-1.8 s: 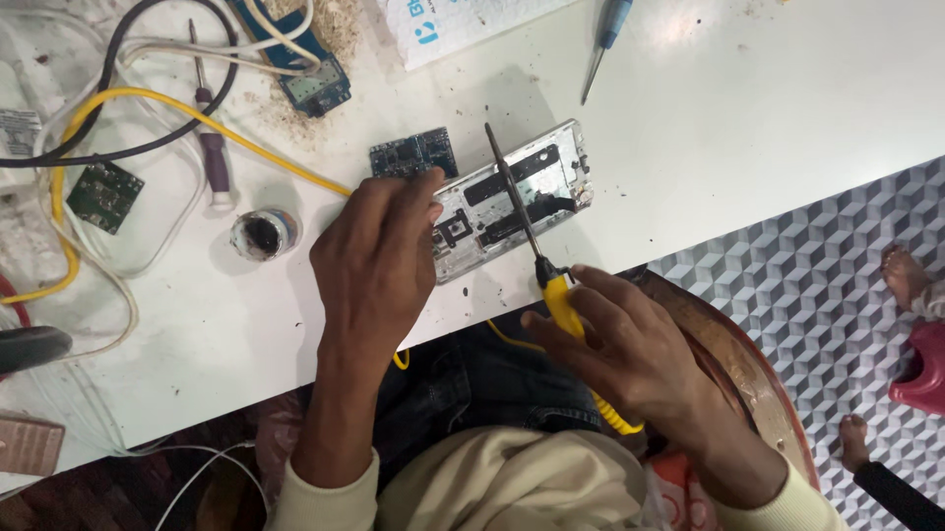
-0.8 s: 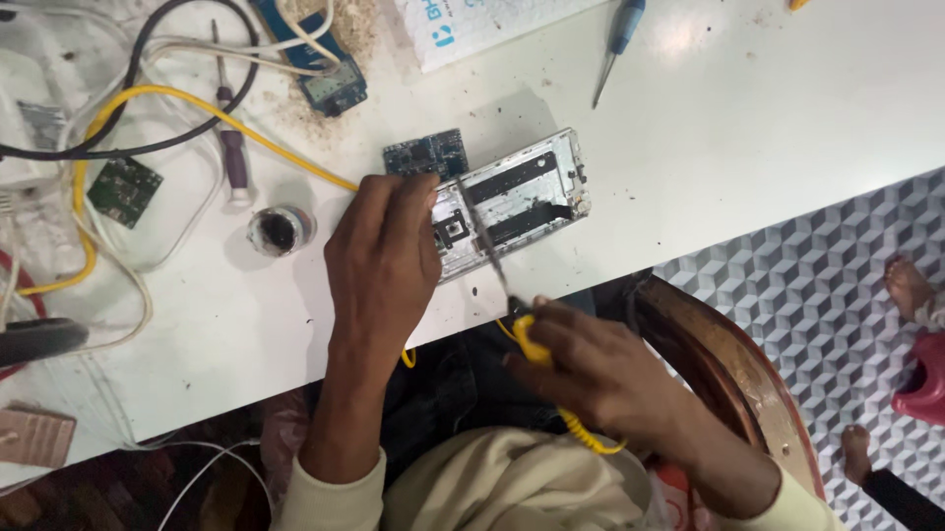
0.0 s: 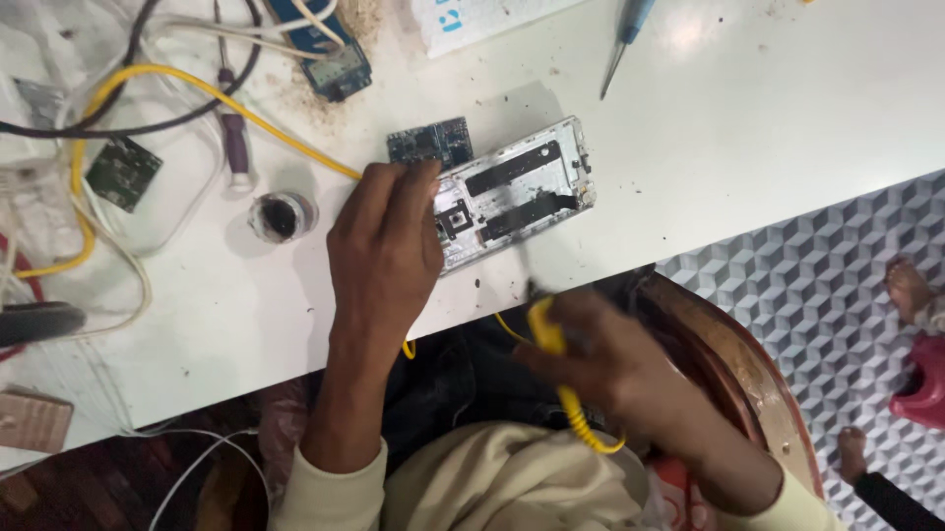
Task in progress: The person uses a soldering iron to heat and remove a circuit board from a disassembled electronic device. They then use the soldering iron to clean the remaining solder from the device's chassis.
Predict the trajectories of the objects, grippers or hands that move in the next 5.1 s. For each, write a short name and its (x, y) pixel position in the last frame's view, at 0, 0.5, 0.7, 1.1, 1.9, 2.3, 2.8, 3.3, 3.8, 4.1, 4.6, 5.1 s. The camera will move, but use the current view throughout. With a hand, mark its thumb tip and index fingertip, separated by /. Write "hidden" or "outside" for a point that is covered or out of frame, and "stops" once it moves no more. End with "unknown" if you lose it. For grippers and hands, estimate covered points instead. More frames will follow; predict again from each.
yellow soldering iron: (546, 324) (727, 297) (730, 326) (718, 326) (729, 304) (702, 305) (689, 299) (706, 311) (686, 300) (684, 298) (691, 306) (676, 295)
small blue circuit board: (430, 146) (430, 146) (434, 153) (443, 142) (449, 157) (446, 155) (444, 153) (445, 154) (448, 153) stops
left hand: (429, 190)/(434, 162) (443, 193)/(442, 176) (417, 190)/(429, 163) (415, 207)/(431, 151) (413, 197)/(430, 152) (436, 185)/(425, 152) stops
right hand: (540, 371)/(521, 348) (721, 312)/(730, 308) (753, 337)/(769, 320) (722, 316)/(744, 327) (755, 282)/(754, 277) (703, 287)/(743, 301) (693, 293)/(727, 297) (704, 305)/(751, 302) (688, 292)/(725, 295) (685, 290)/(723, 295) (689, 297)/(727, 293) (672, 290)/(710, 284)

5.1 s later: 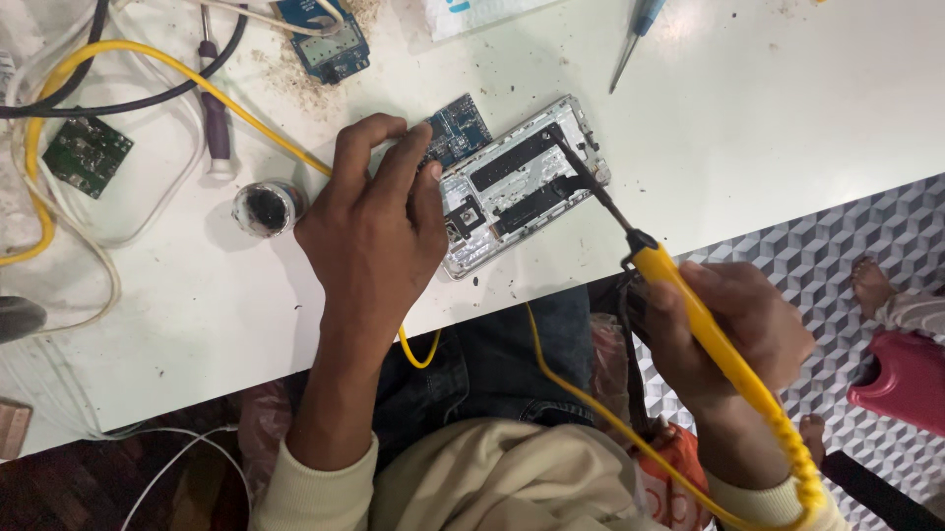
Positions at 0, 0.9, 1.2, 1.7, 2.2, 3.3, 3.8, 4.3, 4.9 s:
left hand: (434, 167)/(426, 129) (430, 169)/(424, 131) (430, 167)/(424, 133) (429, 168)/(424, 130) (429, 167)/(424, 129) (431, 161)/(426, 122) (432, 162)/(426, 127) (431, 161)/(426, 120) (433, 159)/(420, 103)
right hand: (668, 282)/(706, 277) (672, 278)/(704, 281) (673, 280)/(703, 279) (671, 284)/(708, 278) (660, 282)/(698, 281) (650, 283)/(695, 276) (645, 286)/(691, 277) (643, 285)/(688, 278) (651, 278)/(695, 270)

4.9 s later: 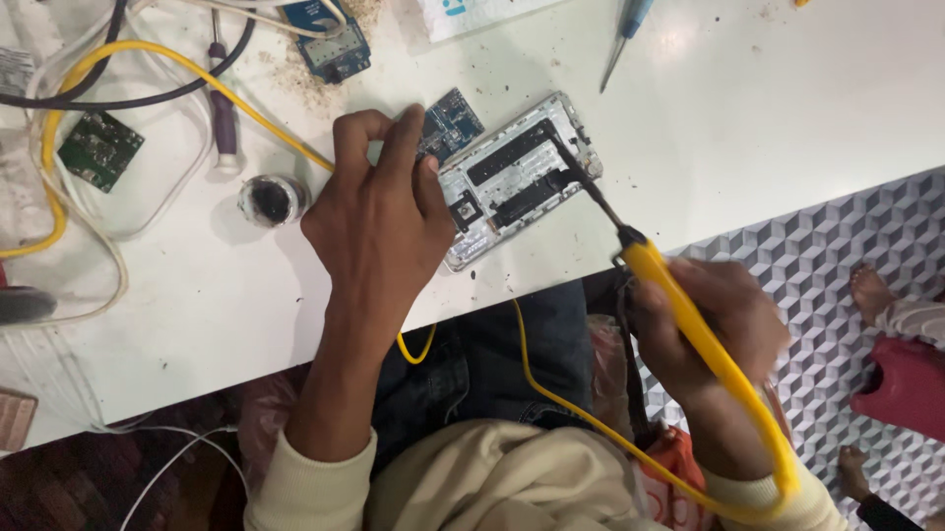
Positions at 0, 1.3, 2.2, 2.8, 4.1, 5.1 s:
yellow soldering iron: (659, 280) (666, 254) (668, 263) (657, 261) (643, 303) (633, 315)
small blue circuit board: (444, 127) (425, 106) (431, 126) (434, 136) (450, 160) (468, 170)
left hand: (429, 165)/(416, 114) (415, 139)/(394, 96) (407, 136)/(390, 94) (410, 144)/(392, 108) (429, 162)/(426, 125) (433, 188)/(452, 134)
right hand: (641, 272)/(683, 263) (645, 248)/(688, 244) (647, 260)/(690, 247) (638, 269)/(675, 247) (647, 333)/(653, 277) (636, 322)/(643, 293)

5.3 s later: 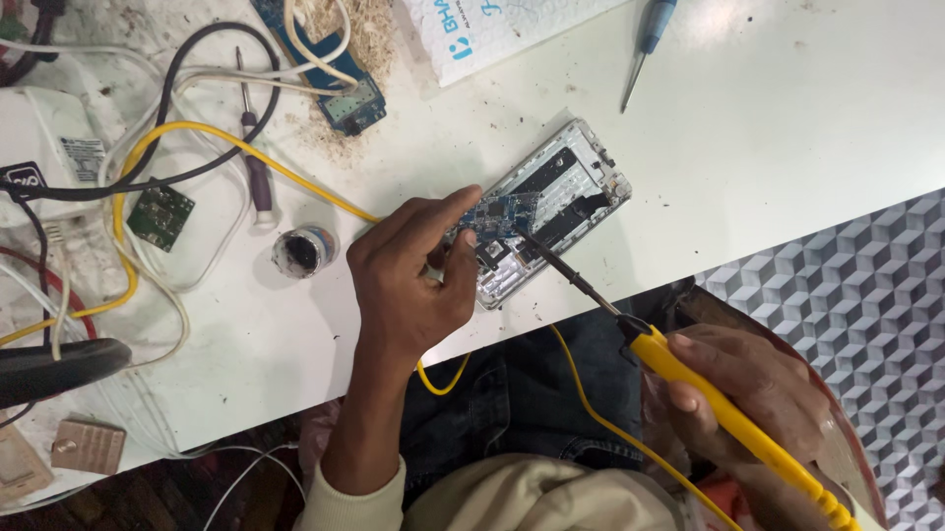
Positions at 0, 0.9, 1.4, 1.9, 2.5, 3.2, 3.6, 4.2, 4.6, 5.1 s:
yellow soldering iron: (667, 363) (647, 366) (667, 362) (663, 362) (665, 364) (652, 366) (674, 344) (672, 341) (639, 366) (635, 382)
small blue circuit board: (496, 217) (511, 203) (505, 215) (507, 214) (506, 213) (502, 215) (503, 213) (500, 211) stops
left hand: (466, 234)/(475, 185) (484, 238)/(486, 189) (487, 248)/(487, 195) (483, 246)/(489, 194) (485, 247)/(488, 195) (481, 247)/(487, 195) (481, 247)/(487, 192) (484, 244)/(482, 187) (478, 246)/(450, 159) (482, 242)/(472, 191)
right hand: (675, 363)/(681, 333) (656, 361)/(659, 343) (692, 351)/(682, 339) (693, 357)/(685, 343) (691, 354)/(687, 338) (666, 351)/(672, 351) (689, 346)/(704, 333) (677, 349)/(688, 348) (649, 357)/(651, 345) (625, 401)/(647, 372)

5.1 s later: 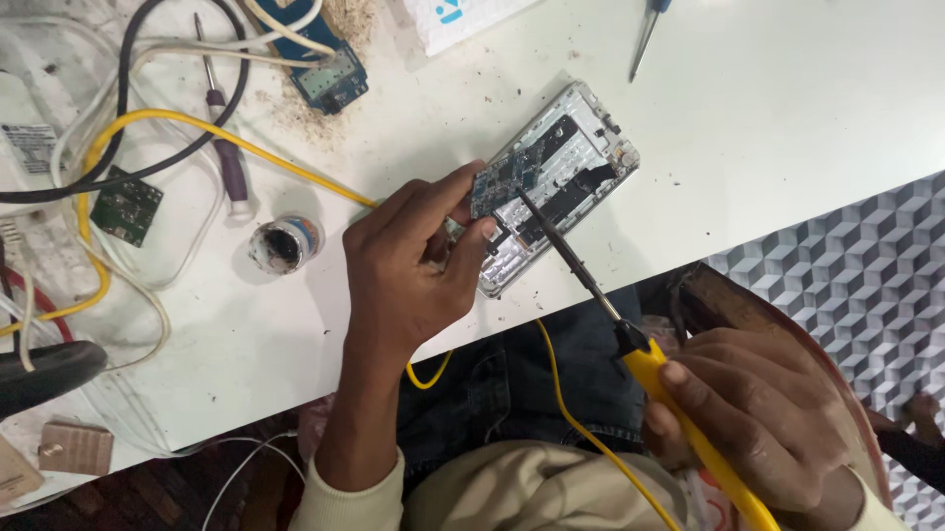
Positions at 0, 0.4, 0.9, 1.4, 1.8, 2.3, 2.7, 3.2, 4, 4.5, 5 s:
yellow soldering iron: (654, 373) (630, 369) (625, 362) (635, 340) (641, 332) (641, 330) (650, 327) (654, 333) (643, 335) (654, 335) (676, 330)
small blue circuit board: (502, 180) (500, 175) (503, 174) (513, 187) (519, 214) (524, 193) (517, 181) (516, 178) (515, 183) (520, 183) (518, 191)
left hand: (488, 220)/(477, 164) (486, 213)/(466, 154) (465, 200)/(468, 156) (471, 202)/(478, 178) (458, 212)/(487, 187) (497, 228)/(492, 181) (464, 210)/(481, 171) (493, 217)/(484, 178) (477, 209)/(489, 166) (478, 210)/(495, 170) (477, 205)/(496, 169)
right hand: (643, 393)/(668, 364) (596, 417)/(633, 369) (589, 383)/(615, 348) (605, 358)/(628, 337) (608, 350)/(631, 329) (613, 341)/(635, 324) (623, 342)/(649, 327) (624, 350)/(654, 324) (613, 362)/(642, 323) (630, 357)/(661, 316) (665, 336)/(693, 310)

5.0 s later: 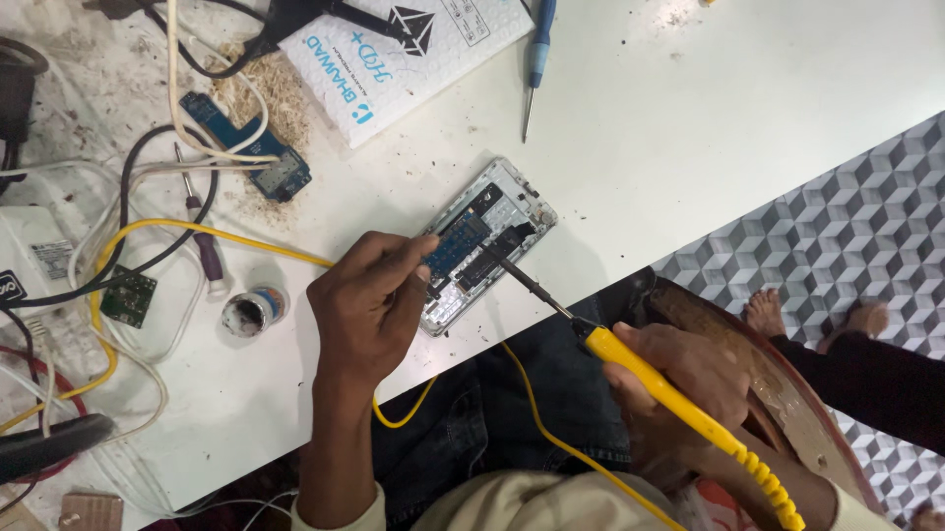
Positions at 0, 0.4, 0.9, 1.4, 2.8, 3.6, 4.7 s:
yellow soldering iron: (617, 354) (622, 352) (606, 358) (596, 368) (570, 393) (603, 362) (589, 350)
left hand: (422, 261)/(431, 229) (423, 264)/(432, 232) (422, 262)/(428, 228) (422, 261)/(428, 229) (421, 258)/(426, 228) (417, 262)/(422, 226) (469, 277)/(438, 232)
right hand: (606, 360)/(633, 333) (611, 354)/(633, 329) (586, 366)/(614, 337) (580, 373)/(600, 342) (558, 394)/(569, 365) (587, 367)/(610, 338) (573, 361)/(593, 342)

